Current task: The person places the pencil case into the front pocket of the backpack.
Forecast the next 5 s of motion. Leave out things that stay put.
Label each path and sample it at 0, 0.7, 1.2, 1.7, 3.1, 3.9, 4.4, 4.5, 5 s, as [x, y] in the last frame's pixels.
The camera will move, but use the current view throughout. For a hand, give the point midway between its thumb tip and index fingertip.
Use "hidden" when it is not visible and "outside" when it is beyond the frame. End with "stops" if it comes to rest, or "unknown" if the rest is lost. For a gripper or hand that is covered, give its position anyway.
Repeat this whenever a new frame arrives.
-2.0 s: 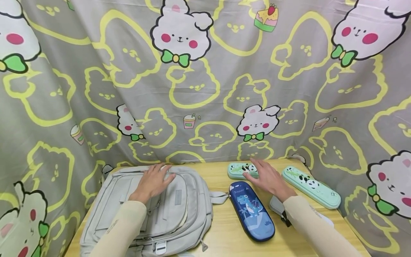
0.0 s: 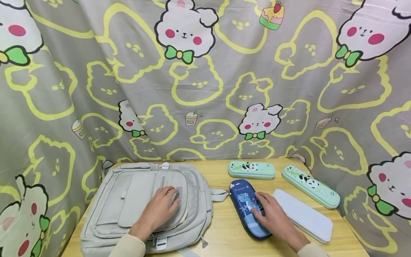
left hand: [178, 197] [184, 203] [186, 205] [187, 205] [184, 200] [178, 198] [188, 205] stops
right hand: [254, 202] [248, 208] [247, 208] unknown

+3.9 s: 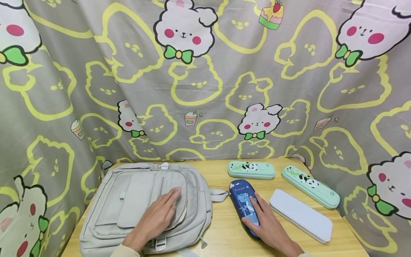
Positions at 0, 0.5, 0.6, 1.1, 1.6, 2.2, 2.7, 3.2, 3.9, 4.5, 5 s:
left hand: [178, 198] [187, 205] [188, 206] [187, 204] [185, 201] [184, 200] [179, 200] [172, 197] [164, 197] [156, 193] [150, 190]

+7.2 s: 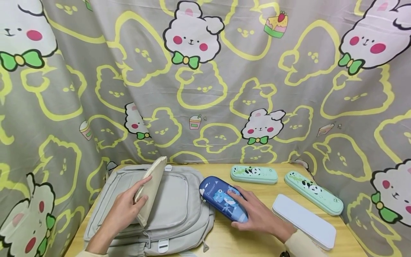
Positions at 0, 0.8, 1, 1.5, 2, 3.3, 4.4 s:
blue dinosaur pencil case: [223, 200] [211, 200] [208, 201] [201, 203] [192, 207] [176, 214] [177, 214]
right hand: [230, 209] [218, 208] [216, 210] [209, 210] [201, 215] [183, 221] [185, 220]

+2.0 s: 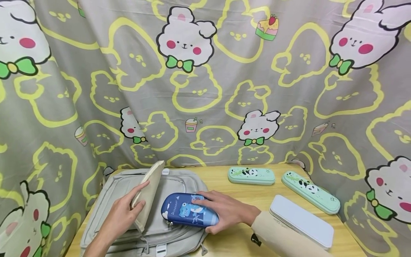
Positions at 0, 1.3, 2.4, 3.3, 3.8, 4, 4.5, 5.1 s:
blue dinosaur pencil case: [189, 210] [174, 218] [174, 218] [177, 217] [175, 217] [173, 217] [169, 217] [165, 216]
right hand: [198, 218] [181, 224] [182, 223] [191, 223] [188, 222] [186, 222] [180, 221] [172, 222]

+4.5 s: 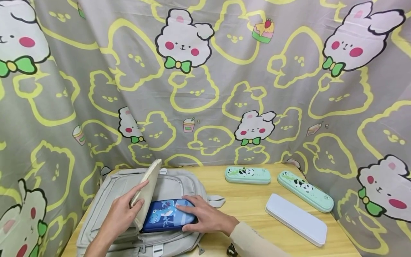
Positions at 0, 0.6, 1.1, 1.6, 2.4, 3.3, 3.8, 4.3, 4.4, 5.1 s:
blue dinosaur pencil case: [166, 216] [163, 215] [158, 216] [157, 216] [158, 217] [155, 216] stops
right hand: [177, 219] [169, 220] [160, 222] [161, 223] [173, 219] [164, 219] [158, 220] [154, 219] stops

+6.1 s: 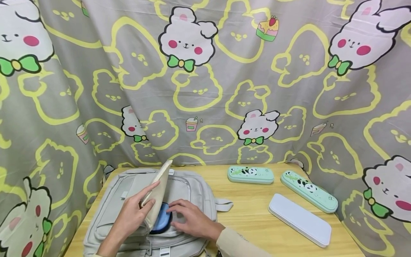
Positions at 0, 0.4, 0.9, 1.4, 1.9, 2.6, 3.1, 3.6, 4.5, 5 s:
right hand: [168, 219] [182, 218] [196, 216] [211, 215] [222, 213] [237, 211] [247, 213] [258, 215] [278, 215] [286, 216]

